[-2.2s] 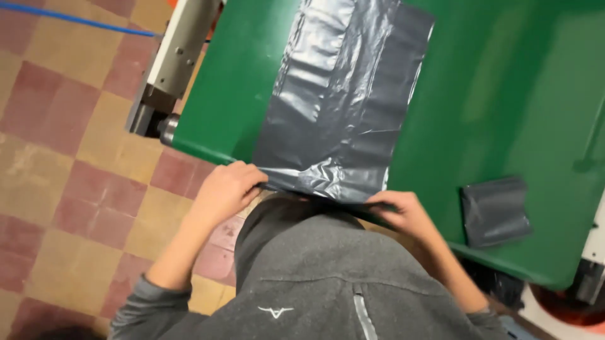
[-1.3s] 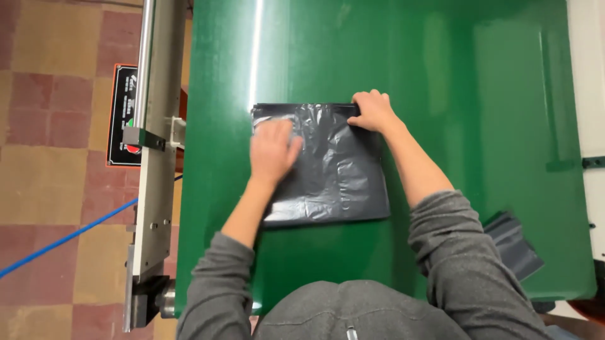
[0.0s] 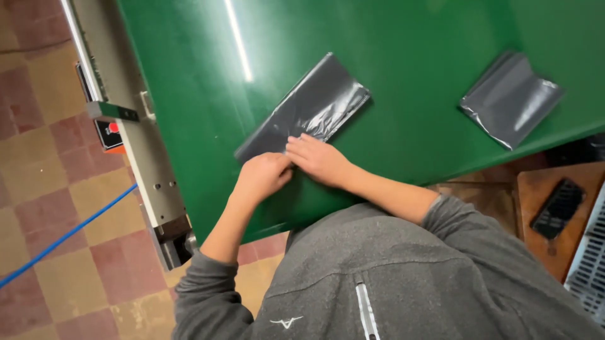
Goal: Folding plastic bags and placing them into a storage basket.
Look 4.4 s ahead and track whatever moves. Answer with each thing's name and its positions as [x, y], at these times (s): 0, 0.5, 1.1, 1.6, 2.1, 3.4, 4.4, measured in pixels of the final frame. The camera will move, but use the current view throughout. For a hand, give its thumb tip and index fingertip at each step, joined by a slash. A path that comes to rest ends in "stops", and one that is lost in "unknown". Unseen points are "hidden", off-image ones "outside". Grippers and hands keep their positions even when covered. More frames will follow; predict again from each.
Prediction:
dark gray plastic bag: [307, 109] [318, 103] [429, 101] [517, 86] [524, 103] outside hidden
dark gray plastic bag: [510, 99] [510, 99] [510, 99] [531, 99] [538, 113] hidden hidden
left hand: [285, 166]/[280, 161] [293, 100]/[283, 109] [420, 108]/[420, 98] [532, 63]/[517, 59] [545, 89]/[545, 75] outside [474, 185]/[483, 173]
right hand: [302, 162]/[289, 150] [342, 114]/[333, 111] [462, 105]/[474, 89] [578, 84]/outside [565, 102]/outside outside outside

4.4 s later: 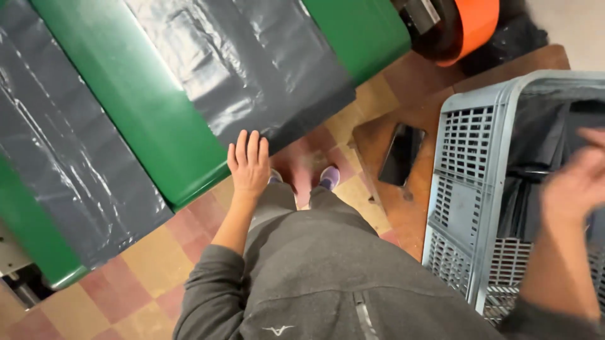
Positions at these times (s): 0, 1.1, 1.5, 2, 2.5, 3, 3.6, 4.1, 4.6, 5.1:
dark gray plastic bag: [248, 57] [218, 40] [218, 45] [217, 47] [234, 72] [261, 88] [292, 90] [294, 79] [271, 118] [271, 118]
dark gray plastic bag: [66, 142] [66, 142] [66, 142] [66, 142] [66, 142] [66, 142] [66, 142] [66, 142] [128, 198] [122, 189]
left hand: [262, 149]/[261, 136] [144, 19]/[149, 31] [142, 27]/[132, 27] [155, 49]/[190, 38] [182, 103]/[164, 94] [253, 152]/[248, 146] [265, 85]/[255, 89] [261, 83]/[249, 64] [188, 271]/[136, 257] [153, 290]/[142, 277]
right hand: [589, 158]/[574, 146] outside outside outside [295, 79]/[290, 77] [263, 143]/[249, 133] [314, 106]/[308, 101] [263, 96]/[255, 73] [220, 183]/[207, 152] [192, 258]/[175, 260]

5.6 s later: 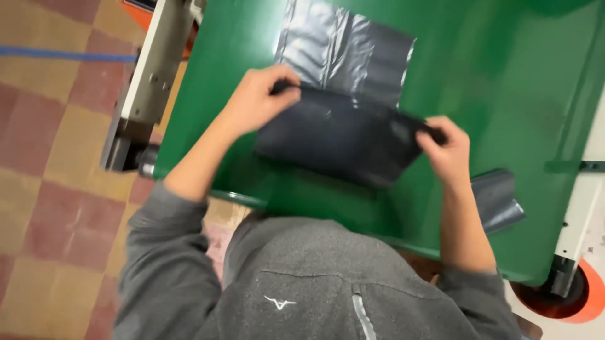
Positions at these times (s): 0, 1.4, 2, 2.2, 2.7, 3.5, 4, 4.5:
dark gray plastic bag: [495, 200] [495, 200] [495, 200] [495, 200] [495, 200] [494, 238] [540, 287] outside
dark gray plastic bag: [340, 118] [335, 104] [342, 134] [346, 130] [349, 135] [500, 234] [513, 263] outside
left hand: [297, 94]/[295, 84] [293, 77]/[279, 53] [329, 149]/[320, 150] [330, 91]/[326, 116] [351, 117]/[343, 108] [503, 221]/[506, 199] [548, 286]/[560, 280] outside
right hand: [419, 133]/[423, 128] [368, 139]/[368, 129] [322, 177]/[317, 164] [350, 160]/[348, 151] [353, 156]/[352, 156] [503, 250]/[538, 253] [546, 294]/outside outside

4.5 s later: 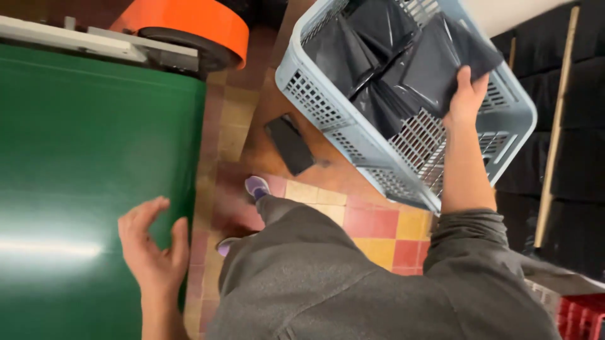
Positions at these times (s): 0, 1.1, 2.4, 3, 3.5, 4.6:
dark gray plastic bag: hidden [67, 234] [102, 252] [102, 278] [96, 280] [114, 239]
left hand: [182, 219]/[162, 206] [183, 278]/[174, 272] [36, 302]/[32, 303] [72, 334]/[85, 288] [118, 323]/[86, 339] [92, 261]/[96, 269]
right hand: [464, 64]/[477, 49] [230, 239]/[195, 223] [43, 214]/[8, 212] [93, 242]/[81, 249] [138, 237]/[127, 244] [140, 226]/[139, 227]

